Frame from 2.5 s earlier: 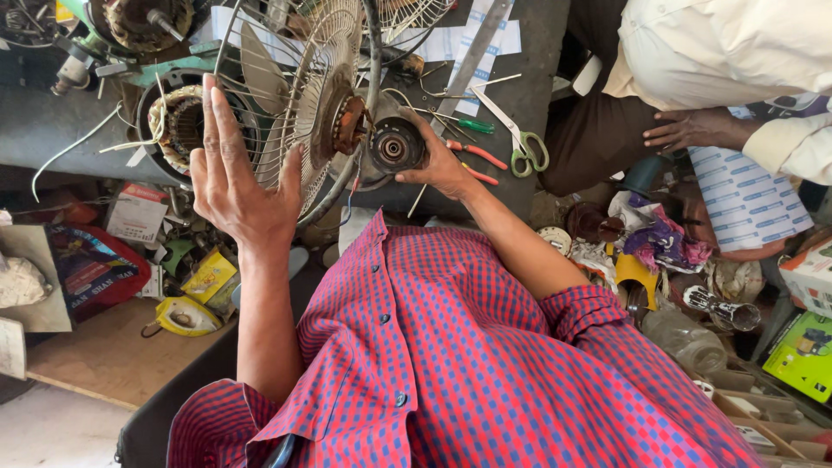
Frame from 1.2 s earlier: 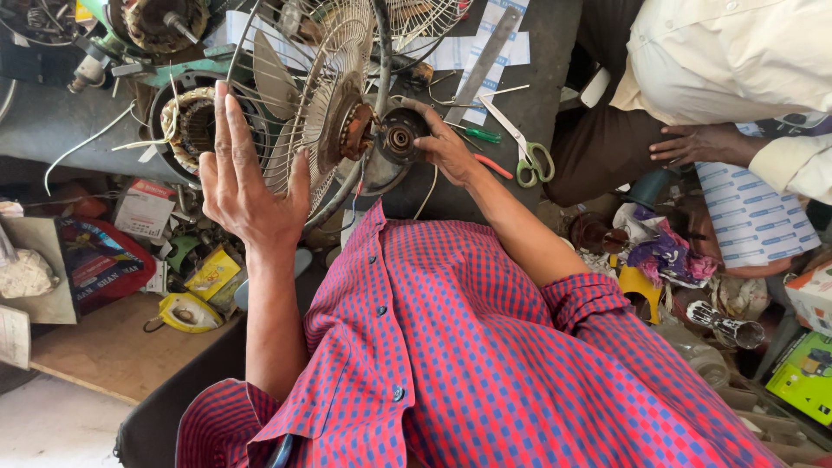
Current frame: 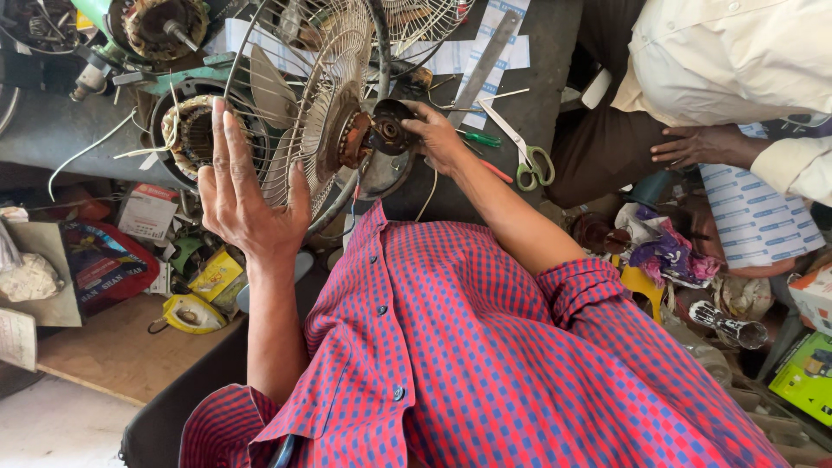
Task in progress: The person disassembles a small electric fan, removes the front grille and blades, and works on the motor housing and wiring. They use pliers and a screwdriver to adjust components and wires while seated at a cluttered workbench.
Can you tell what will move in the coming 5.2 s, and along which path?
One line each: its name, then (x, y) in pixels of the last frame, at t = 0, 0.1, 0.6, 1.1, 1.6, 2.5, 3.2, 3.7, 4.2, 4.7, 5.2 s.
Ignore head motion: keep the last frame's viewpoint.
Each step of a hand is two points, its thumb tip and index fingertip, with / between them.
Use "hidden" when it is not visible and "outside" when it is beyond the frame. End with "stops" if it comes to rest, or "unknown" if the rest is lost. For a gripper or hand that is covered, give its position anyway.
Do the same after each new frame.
small table fan with wire cage: (318, 114) (317, 114) (318, 116) (316, 120) (314, 127) (321, 129) (320, 127) (319, 127) (324, 129) (316, 139) (320, 139)
left hand: (293, 158)/(227, 119) (292, 159)/(227, 121) (296, 160)/(229, 122) (290, 168)/(207, 125) (249, 189)/(262, 101) (250, 188)/(271, 91) (249, 190)/(269, 91) (247, 190)/(270, 92) (247, 193)/(269, 95) (252, 204)/(270, 105) (265, 204)/(272, 118)
right hand: (406, 123)/(398, 106) (406, 122)/(399, 104) (372, 148)/(383, 155) (375, 139)/(372, 161) (371, 149)/(377, 162) (386, 141)/(386, 163) (391, 138)/(389, 158) (380, 153)/(390, 155) (390, 141)/(390, 160) (388, 166)/(392, 150) (400, 157)/(402, 144)

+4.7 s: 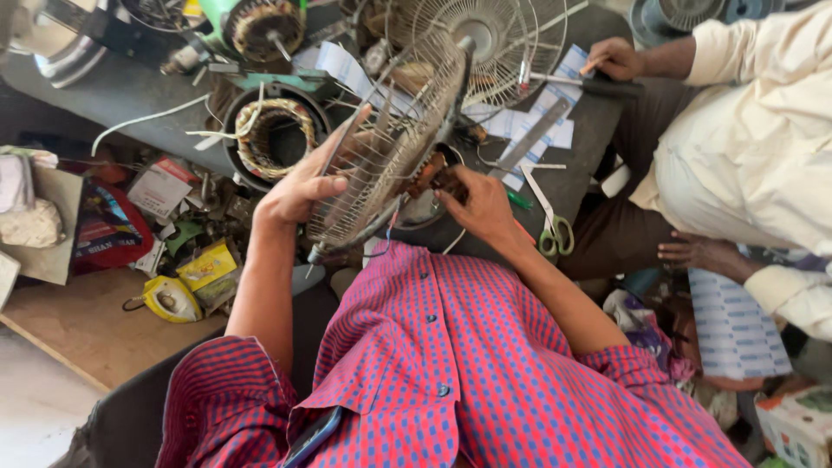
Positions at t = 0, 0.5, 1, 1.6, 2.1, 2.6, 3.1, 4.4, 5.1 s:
small table fan with wire cage: (390, 153) (379, 158) (365, 191) (353, 183) (397, 159) stops
round black motor end cover: (446, 159) (446, 159) (446, 159) (446, 159) (446, 159) (444, 164) (451, 187) (460, 210) (457, 217)
red-handled pliers: (498, 222) (498, 222) (498, 222) (498, 222) (483, 209) (471, 197) (468, 209) hidden hidden
red and blue lead wires: (391, 224) (391, 224) (391, 224) (391, 224) (391, 224) (391, 224) (389, 219) (431, 240) (434, 240)
left hand: (339, 193)/(364, 114) (341, 196)/(357, 125) (352, 198)/(364, 121) (279, 228)/(289, 144) (248, 210)/(260, 181) (363, 278)/(355, 273) (408, 245)/(395, 211) (437, 244)/(437, 250) (432, 247)/(433, 246)
right hand: (440, 194)/(446, 181) (454, 189)/(457, 178) (489, 187)/(493, 161) (504, 196)/(507, 176) (494, 207)/(496, 194) (455, 203)/(460, 176) (460, 219)/(460, 203) (479, 241)/(471, 232) (478, 240)/(473, 225)

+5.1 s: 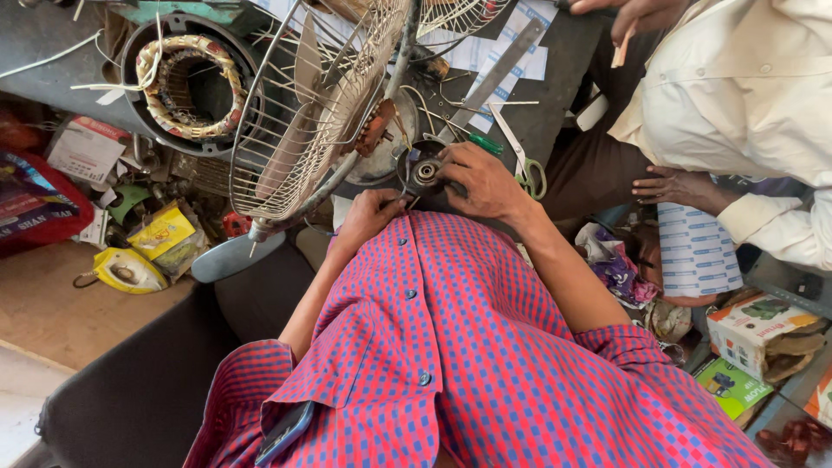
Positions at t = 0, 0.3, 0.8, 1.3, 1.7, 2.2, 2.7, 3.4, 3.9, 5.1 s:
round black motor end cover: (424, 169) (419, 166) (410, 158) (397, 160) stops
red-handled pliers: hidden (454, 179) (448, 167) (458, 163) (457, 162) (455, 162) (468, 164) stops
left hand: (402, 202)/(402, 200) (401, 195)/(407, 194) (399, 191)/(409, 192) (395, 204)/(410, 179) (390, 216)/(408, 173) (387, 200)/(401, 163) (396, 201)/(389, 150) (397, 201)/(375, 140) (395, 197)/(375, 140) (382, 216)/(389, 159)
right hand: (449, 192)/(443, 176) (448, 185)/(444, 168) (445, 172)/(437, 156) (475, 193)/(471, 155) (477, 193)/(467, 152) (462, 187)/(461, 156) (401, 199)/(401, 190) (405, 203)/(403, 179) (405, 204)/(405, 182) (411, 195)/(404, 171)

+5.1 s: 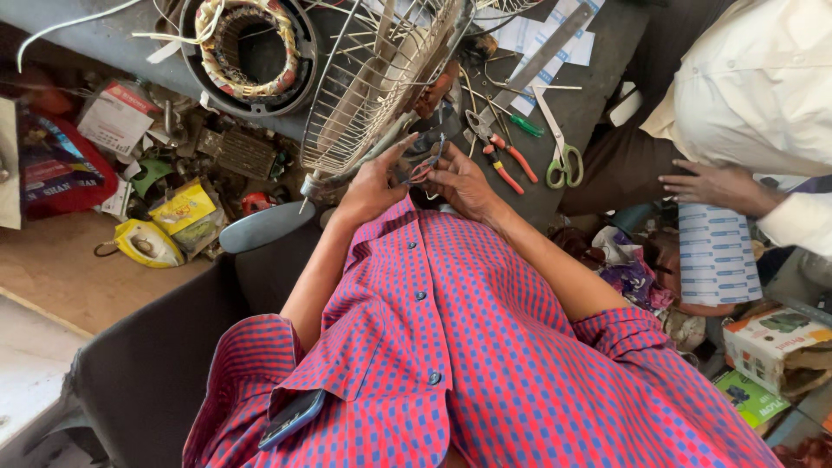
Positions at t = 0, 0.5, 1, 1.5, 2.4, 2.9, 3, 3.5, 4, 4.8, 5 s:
small table fan with wire cage: (387, 78) (387, 78) (387, 78) (387, 78) (364, 58) (357, 49) (357, 49) (356, 54) (355, 63) (351, 68) (347, 69)
red-handled pliers: (494, 147) (494, 147) (494, 147) (494, 147) (488, 133) (485, 125) (486, 124) (495, 160) stops
red and blue lead wires: (426, 166) (423, 166) (426, 166) (422, 176) (414, 165) (411, 161) (410, 161) (412, 162) (411, 162) (413, 159) (418, 150)
left hand: (402, 191)/(413, 132) (401, 182)/(405, 135) (392, 178)/(380, 131) (401, 196)/(412, 159) (401, 178)/(399, 151) (406, 178)/(401, 151) (407, 178)/(402, 153) (409, 177)/(404, 153) (411, 177)/(405, 154) (413, 168)/(401, 148) (417, 138)/(395, 127)
right hand: (432, 172)/(426, 147) (429, 172)/(426, 148) (427, 174)/(429, 158) (431, 182)/(427, 164) (439, 109)/(442, 100) (493, 156)/(491, 151) (491, 153)/(489, 148) (426, 74)/(425, 47) (425, 69)/(420, 57) (417, 84)/(414, 78) (415, 80)/(414, 76)

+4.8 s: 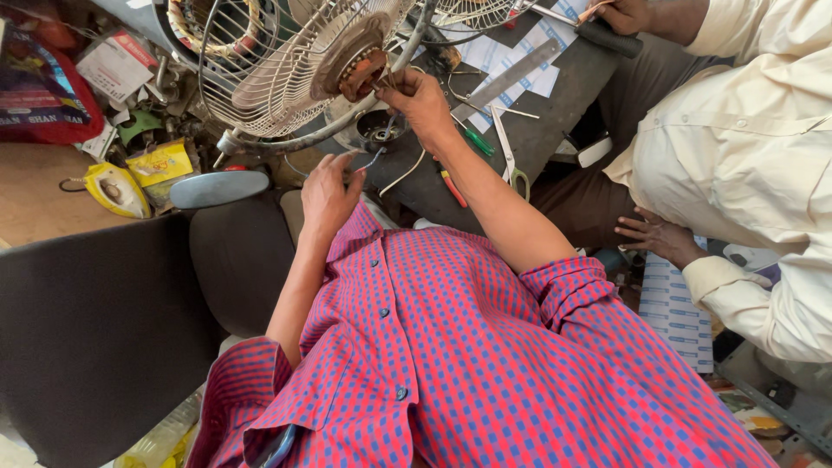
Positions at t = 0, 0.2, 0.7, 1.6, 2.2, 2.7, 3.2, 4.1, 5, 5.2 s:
small table fan with wire cage: (316, 62) (312, 63) (304, 63) (300, 62) (291, 63) (289, 63) (287, 63) (285, 62) (286, 78) (286, 78)
red and blue lead wires: (365, 165) (372, 157) (367, 163) hidden hidden (359, 141) (365, 137) stops
left hand: (363, 174)/(355, 152) (371, 145)/(353, 130) (363, 93)/(357, 107) (375, 109)/(375, 119) (367, 104)/(376, 114) (353, 110)/(348, 88) (351, 110)/(332, 93) stops
right hand: (381, 93)/(380, 87) (380, 89)/(380, 85) (381, 90)/(378, 74) (377, 84)/(377, 71) (371, 84)/(375, 76) (370, 85)/(371, 79) (371, 81)/(371, 74) (379, 71)/(381, 61) (397, 141)/(394, 110) (383, 161)/(390, 111)

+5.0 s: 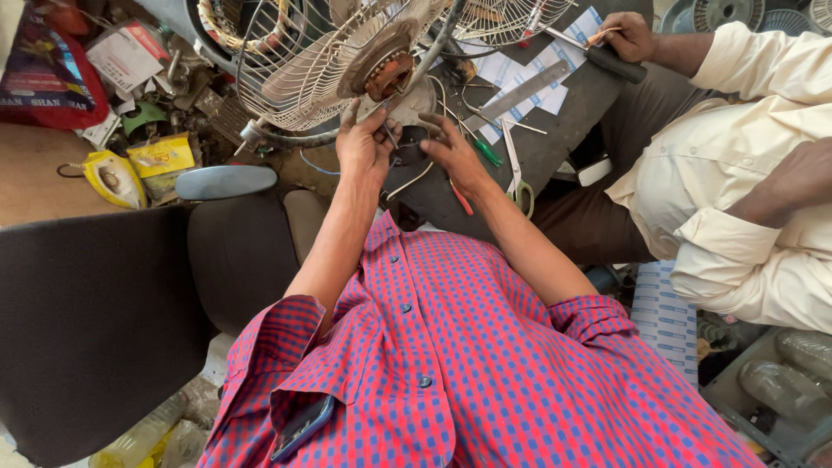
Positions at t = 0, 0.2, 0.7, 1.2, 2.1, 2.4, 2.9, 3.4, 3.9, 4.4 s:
red and blue lead wires: (390, 135) (391, 136) (395, 152) (388, 175) (382, 166) (381, 164) (386, 162) (391, 167) (391, 159) (394, 158)
left hand: (380, 112)/(358, 98) (382, 112)/(359, 98) (384, 161)/(364, 120) (376, 181)/(374, 138) (376, 179)/(373, 134) (380, 177)/(374, 130) (375, 176)/(375, 131) (377, 177)/(376, 132) (373, 169)/(368, 120) (384, 167)/(368, 117)
right hand: (423, 146)/(421, 116) (407, 164)/(417, 116) (411, 161)/(413, 130) (416, 150)/(410, 128) (477, 154)/(481, 130) (515, 198)/(529, 173) (503, 204)/(517, 174) (407, 169)/(397, 172) (394, 162)/(390, 162) (396, 165)/(397, 158)

